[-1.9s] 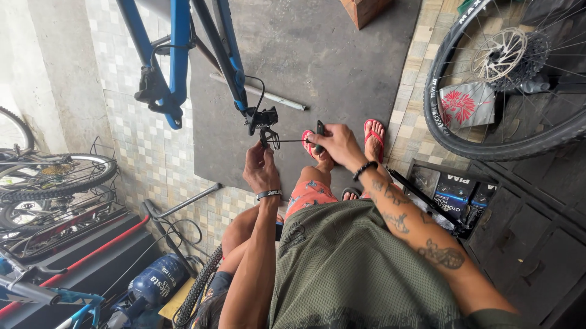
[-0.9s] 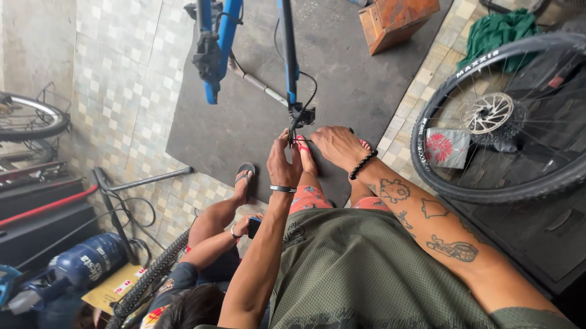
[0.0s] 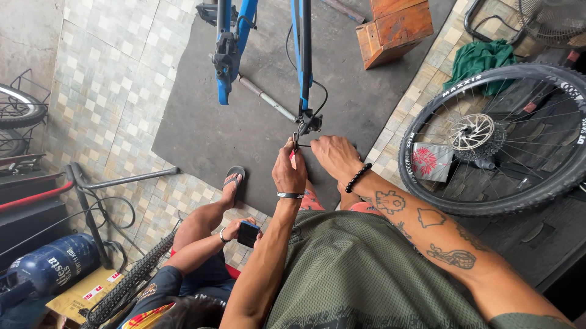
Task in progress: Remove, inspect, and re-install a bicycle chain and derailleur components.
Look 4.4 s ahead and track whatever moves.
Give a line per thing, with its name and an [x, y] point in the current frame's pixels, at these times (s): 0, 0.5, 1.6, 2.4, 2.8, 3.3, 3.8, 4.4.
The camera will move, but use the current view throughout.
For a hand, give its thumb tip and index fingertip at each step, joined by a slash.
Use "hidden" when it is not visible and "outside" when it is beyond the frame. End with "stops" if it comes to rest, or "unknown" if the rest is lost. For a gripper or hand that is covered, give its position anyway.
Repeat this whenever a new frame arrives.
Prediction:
green T-handle hex key: [330, 146] [337, 152] [359, 155] hidden hidden hidden outside outside
metal derailleur cage plate: [298, 143] [297, 142] [296, 144] [333, 191] [415, 195] [494, 204] outside outside
small black toothed jockey wheel: [296, 141] [295, 139] [294, 141] [322, 181] [418, 182] [521, 189] outside outside
left hand: [298, 150]/[293, 143] [296, 150]/[290, 141] [299, 150]/[292, 143] [312, 182]/[311, 182] [403, 180]/[400, 180] [496, 184]/[486, 178] outside outside
right hand: [320, 149]/[322, 148] [312, 148]/[312, 140] [325, 148]/[327, 146] [386, 199]/[380, 192] [416, 219]/[414, 213] [490, 224]/[485, 220] outside outside

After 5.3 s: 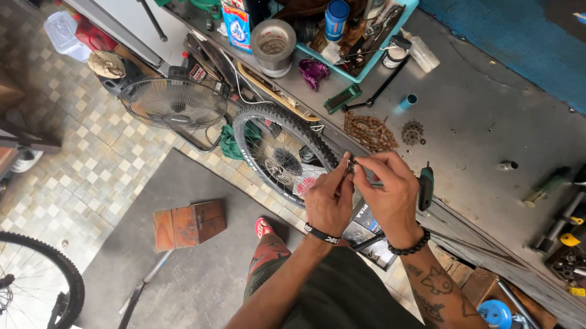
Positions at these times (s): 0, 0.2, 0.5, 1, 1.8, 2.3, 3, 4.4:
green T-handle hex key: [421, 187] [420, 189] [420, 189] [411, 172] [409, 179] [385, 174] hidden hidden
metal derailleur cage plate: [351, 166] [347, 166] [347, 170] [347, 169] [349, 169] [354, 172] [253, 176] [281, 186]
left hand: [350, 177]/[346, 153] [348, 177]/[343, 153] [345, 177]/[339, 152] [342, 179]/[336, 153] [342, 184]/[339, 155] [343, 186]/[345, 158] [249, 172]/[254, 163] [284, 195]/[297, 169]
right hand: [357, 168]/[360, 157] [355, 169]/[359, 157] [357, 170]/[356, 158] [357, 168]/[357, 162] [360, 172]/[357, 164] [366, 177]/[364, 169] [432, 140]/[435, 136] [308, 205]/[303, 197]

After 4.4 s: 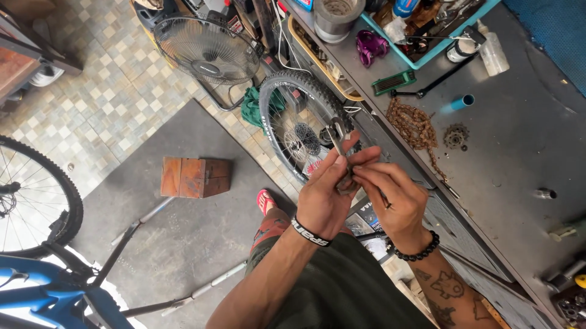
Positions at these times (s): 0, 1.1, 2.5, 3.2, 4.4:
metal derailleur cage plate: [339, 149] [351, 154] [520, 110] [527, 44] [527, 44]
left hand: [338, 159]/[355, 135] [346, 169]/[356, 140] [307, 163]/[311, 150] [346, 156]/[356, 160] [244, 137]/[250, 128]
right hand: [361, 175]/[360, 165] [359, 172]/[361, 170] [517, 124]/[500, 138] [526, 55]/[503, 74] outside

